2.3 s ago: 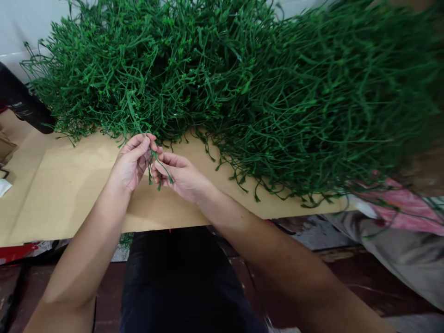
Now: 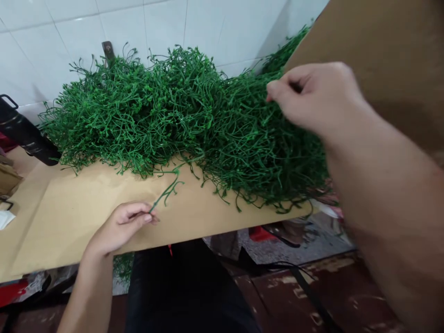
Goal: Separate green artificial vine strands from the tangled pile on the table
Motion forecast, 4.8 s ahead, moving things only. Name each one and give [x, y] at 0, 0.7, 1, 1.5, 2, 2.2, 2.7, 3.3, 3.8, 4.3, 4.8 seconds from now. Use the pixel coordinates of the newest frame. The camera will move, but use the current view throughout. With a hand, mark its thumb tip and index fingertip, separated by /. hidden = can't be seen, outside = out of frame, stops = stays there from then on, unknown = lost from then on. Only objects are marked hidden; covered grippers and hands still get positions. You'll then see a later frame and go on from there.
green plastic vine stem: [165, 192] [63, 203] outside hidden hidden hidden hidden hidden hidden hidden hidden
left hand: [155, 216]/[156, 222] [72, 276]/[82, 279] outside [57, 317]/[56, 319] unknown
right hand: [270, 89]/[275, 105] [214, 136]/[217, 126] [194, 165]/[192, 164] [188, 180]/[189, 182] [181, 153]/[180, 145] [180, 138]/[185, 127] [183, 120]/[185, 115] [157, 143]/[152, 141] [120, 109]/[117, 100] [126, 112]/[129, 119] [172, 163]/[182, 174]

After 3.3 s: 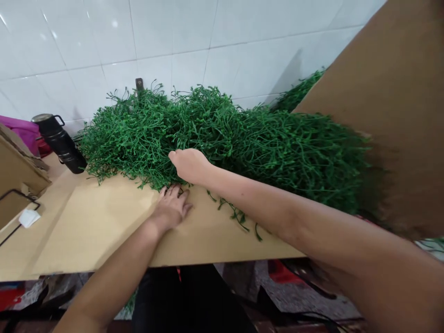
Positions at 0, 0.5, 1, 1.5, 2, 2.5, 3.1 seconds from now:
tangled green vine bunch: hidden hidden hidden [174, 188] [159, 205] [185, 228] [139, 223]
left hand: [190, 205]/[187, 192] [189, 203]/[188, 191] [189, 202]/[189, 192] [176, 180]/[178, 179] [190, 187]/[189, 183] [190, 202]/[189, 200] [126, 193]/[127, 194]
right hand: [179, 162]/[174, 160] [149, 131]/[147, 123] [155, 134]/[156, 140] [198, 182]/[206, 193] [183, 216]/[180, 218] [171, 173]/[171, 174] [180, 160]/[179, 152]

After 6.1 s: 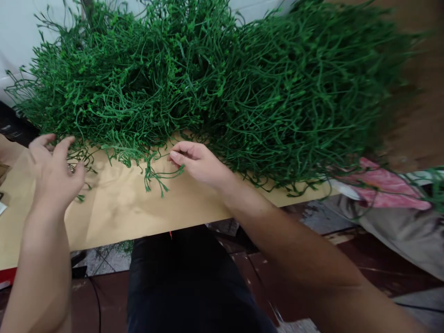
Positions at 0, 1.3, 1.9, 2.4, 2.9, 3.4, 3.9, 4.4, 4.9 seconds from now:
tangled green vine bunch: [114, 162] [89, 167] [84, 168] [77, 185] [81, 186] [79, 190] [72, 194] [83, 189] [83, 187]
thin green vine strand: hidden hidden [161, 147] [161, 170] hidden hidden hidden hidden hidden
left hand: [84, 161]/[76, 138] [145, 162]/[144, 171] [134, 152]/[136, 161] [121, 146]/[117, 161] [136, 153]/[131, 163] [134, 155]/[135, 162] [126, 153]/[127, 164] [144, 161]/[148, 165] [141, 164]/[145, 169]
right hand: [166, 155]/[171, 161] [139, 169]/[148, 163] [164, 142]/[165, 149] [174, 157]/[173, 166] [233, 84]/[242, 50] [136, 156]/[143, 164] unknown

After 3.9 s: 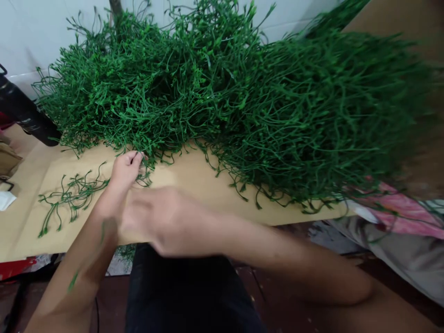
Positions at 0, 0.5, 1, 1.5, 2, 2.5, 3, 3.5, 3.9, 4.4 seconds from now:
tangled green vine bunch: [87, 190] [100, 186] [99, 183] [86, 191] [94, 189] [99, 186] [99, 184] [106, 183] [111, 183] [111, 181]
thin green vine strand: hidden hidden [160, 172] [125, 252] hidden hidden hidden hidden hidden hidden
thin green vine strand: hidden hidden hidden hidden hidden hidden hidden [179, 163] [181, 178] [188, 167]
left hand: [142, 154]/[142, 165] [162, 163]/[165, 168] [157, 166]/[160, 172] [143, 161]/[147, 165] [155, 158]/[158, 152] [156, 157]/[155, 147] [158, 158]/[154, 146] [165, 160]/[156, 171] [170, 167]/[161, 176] [167, 167]/[154, 175]

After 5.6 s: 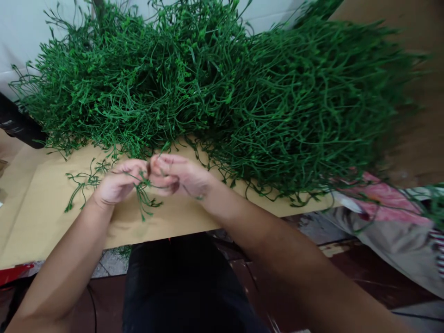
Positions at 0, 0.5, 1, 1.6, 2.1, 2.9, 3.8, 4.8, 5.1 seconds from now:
tangled green vine bunch: [103, 174] [90, 183] [89, 185] [72, 192] [73, 189] [86, 181] [93, 184] stops
thin green vine strand: [179, 182] [167, 176] [158, 168] [177, 150] hidden hidden hidden hidden hidden
left hand: [142, 172]/[136, 179] [150, 162]/[148, 165] [142, 156]/[144, 159] [106, 140]/[113, 148] [123, 146]/[120, 137] [135, 153]/[134, 160] [138, 155]/[135, 157] [136, 149]/[133, 156] [137, 148]/[129, 159]
right hand: [145, 164]/[158, 175] [143, 150]/[154, 165] [144, 169]/[157, 182] [185, 155]/[193, 173] [206, 99]/[206, 87] [149, 146]/[152, 146] [144, 162]/[142, 163] [142, 161]/[141, 162] [140, 162]/[141, 164]

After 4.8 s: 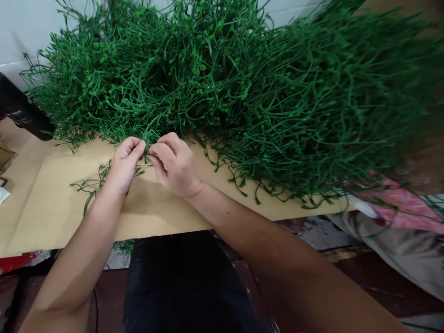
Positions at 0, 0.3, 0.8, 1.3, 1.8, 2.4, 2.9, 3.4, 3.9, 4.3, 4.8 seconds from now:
left hand: [147, 142]/[142, 149] [148, 140]/[139, 152] [142, 139]/[134, 148] [147, 138]/[140, 147] [155, 144]/[147, 152] [153, 143]/[146, 152] [150, 147]/[143, 152] [164, 149]/[157, 155] [165, 149]/[159, 155] [158, 149]/[153, 156] [163, 155]/[160, 161]
right hand: [152, 154]/[151, 156] [150, 156]/[150, 158] [146, 172]/[146, 178] [159, 159]/[159, 159] [157, 162]/[156, 155] [154, 159]/[160, 165] [147, 188]/[155, 194] [172, 164]/[175, 169] [169, 164]/[166, 167] [165, 179]/[164, 183] [162, 186]/[174, 192]

